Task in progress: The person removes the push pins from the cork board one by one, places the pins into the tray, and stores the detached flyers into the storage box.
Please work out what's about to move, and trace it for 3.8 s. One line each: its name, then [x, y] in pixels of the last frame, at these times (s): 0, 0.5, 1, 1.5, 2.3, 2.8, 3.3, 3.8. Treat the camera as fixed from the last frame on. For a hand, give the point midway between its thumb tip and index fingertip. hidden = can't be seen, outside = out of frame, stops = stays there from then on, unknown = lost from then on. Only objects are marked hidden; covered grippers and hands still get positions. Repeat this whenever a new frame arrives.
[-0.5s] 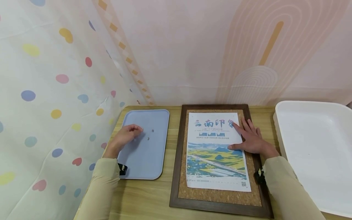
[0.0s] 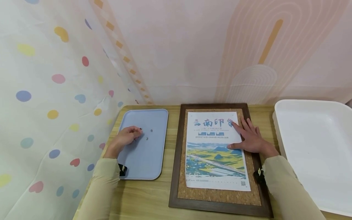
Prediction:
left hand: [134, 132] [134, 133] [134, 134] [135, 135] [132, 132] [148, 128] [176, 128] unknown

